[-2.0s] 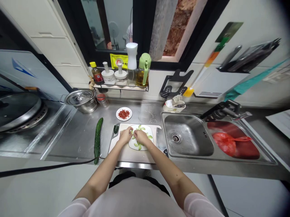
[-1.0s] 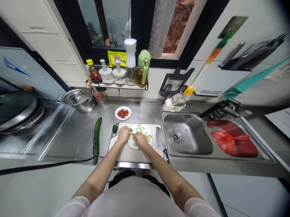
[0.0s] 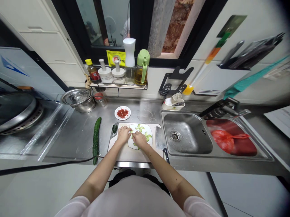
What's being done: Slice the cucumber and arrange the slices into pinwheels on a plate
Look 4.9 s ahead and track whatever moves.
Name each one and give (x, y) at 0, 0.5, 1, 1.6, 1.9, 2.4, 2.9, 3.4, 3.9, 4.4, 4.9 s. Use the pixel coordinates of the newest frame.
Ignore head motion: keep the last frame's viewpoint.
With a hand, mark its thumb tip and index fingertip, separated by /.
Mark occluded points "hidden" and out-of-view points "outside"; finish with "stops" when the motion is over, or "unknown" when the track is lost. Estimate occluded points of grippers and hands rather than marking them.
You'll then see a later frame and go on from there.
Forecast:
thin cucumber slice: hidden hidden (122, 131) (122, 131) (123, 132) (124, 132) (128, 129) (133, 129) stops
left hand: (130, 132)/(132, 131) (130, 133)/(132, 131) (120, 133)/(119, 131) (122, 133)/(120, 131) (122, 133)/(120, 131) (122, 133)/(122, 131) (129, 131)/(127, 126) (135, 131)/(132, 125) (131, 121)/(132, 129) (135, 128)/(132, 131) (135, 130)/(132, 131)
right hand: (134, 136)/(133, 136) (133, 136)/(133, 136) (140, 134)/(139, 133) (144, 138)/(141, 137) (144, 139)/(141, 138) (144, 139)/(141, 138) (140, 131)/(137, 130) (137, 129)/(136, 131) (139, 126)/(139, 127) (137, 130)/(133, 129) (136, 131)/(133, 130)

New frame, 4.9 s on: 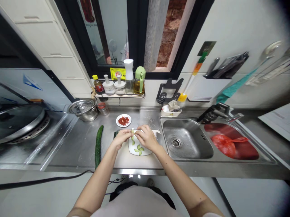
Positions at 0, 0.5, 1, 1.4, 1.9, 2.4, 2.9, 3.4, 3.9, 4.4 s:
thin cucumber slice: (133, 131) (133, 131) (133, 131) (131, 133) (132, 136) stops
left hand: (135, 133)/(133, 135) (136, 133)/(134, 133) (135, 133)/(132, 132) (133, 135)/(131, 130) (130, 138)/(130, 134) stops

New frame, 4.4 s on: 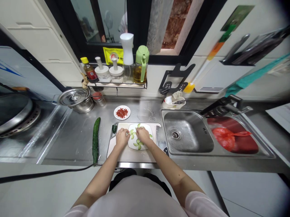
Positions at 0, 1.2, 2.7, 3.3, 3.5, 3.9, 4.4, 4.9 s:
small red chili piece: hidden hidden hidden (122, 113) (122, 113) (121, 112) (122, 111) (132, 117)
left hand: (129, 134)/(129, 133) (123, 113)/(123, 112) (122, 112)/(122, 112) (124, 113)/(123, 112) (124, 112)/(122, 112) (123, 111)/(121, 112) (122, 111)/(122, 109) (131, 117)/(131, 115)
right hand: (137, 132)/(137, 132) (149, 139)/(148, 141) (154, 142)/(153, 143) (145, 136)/(143, 137) (139, 133)/(138, 134) (140, 134)/(138, 135) (137, 128)/(136, 129) (134, 119)/(133, 117)

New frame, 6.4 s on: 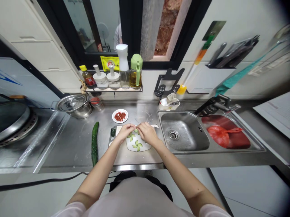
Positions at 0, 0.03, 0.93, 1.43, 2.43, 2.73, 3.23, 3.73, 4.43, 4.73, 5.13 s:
left hand: (136, 128)/(136, 128) (136, 128)/(136, 128) (134, 126)/(132, 126) (134, 129)/(134, 129) (136, 129)/(136, 129) (137, 129)/(136, 130) (136, 129)/(137, 129) (135, 124)/(135, 126) (129, 129)/(134, 131) (128, 132)/(135, 135) (130, 134)/(136, 136)
right hand: (138, 129)/(136, 129) (138, 129)/(136, 129) (141, 124)/(140, 126) (140, 128)/(139, 129) (139, 128)/(140, 130) (140, 128)/(140, 129) (140, 128)/(140, 129) (142, 127)/(141, 127) (138, 136)/(135, 136) (136, 141)/(133, 140) (138, 142)/(136, 142)

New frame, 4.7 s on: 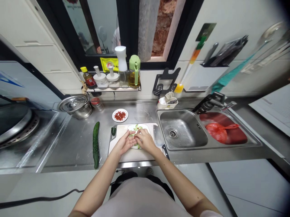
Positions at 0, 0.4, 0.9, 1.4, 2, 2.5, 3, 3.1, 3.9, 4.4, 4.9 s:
small red chili piece: (133, 138) (135, 139) (148, 133) (147, 135) stops
left hand: (129, 129)/(135, 132) (131, 131)/(136, 134) (139, 136)/(139, 136) (142, 134)/(142, 134) (143, 134)/(143, 134) (144, 135)/(143, 134) (144, 135)/(144, 134) (144, 134)/(143, 134) (129, 131)/(129, 131) (118, 123)/(118, 122) (117, 117)/(118, 116)
right hand: (136, 138)/(134, 137) (138, 139)/(137, 139) (150, 132)/(148, 133) (148, 134)/(147, 135) (147, 135)/(146, 136) (147, 135)/(147, 135) (147, 135)/(147, 135) (148, 134)/(147, 134) (152, 137)/(151, 138) (149, 138)/(148, 138) (150, 140)/(149, 140)

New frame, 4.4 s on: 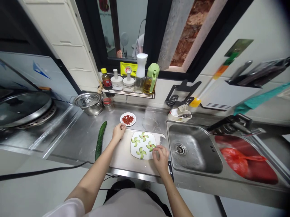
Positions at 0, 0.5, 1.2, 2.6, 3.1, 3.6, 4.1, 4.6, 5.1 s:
small red chili piece: hidden hidden (126, 120) (140, 141) (140, 149) (142, 151) stops
left hand: (125, 127)/(125, 126) (124, 121)/(125, 120) (125, 121)/(126, 121) (138, 141)/(139, 142) (138, 150)/(139, 150) (137, 151)/(137, 151) (139, 150)/(138, 151) stops
right hand: (155, 151)/(153, 151) (155, 153)/(154, 153) (156, 153)/(155, 153) (146, 143)/(145, 143) (142, 149)/(141, 150) (144, 151)/(143, 153) stops

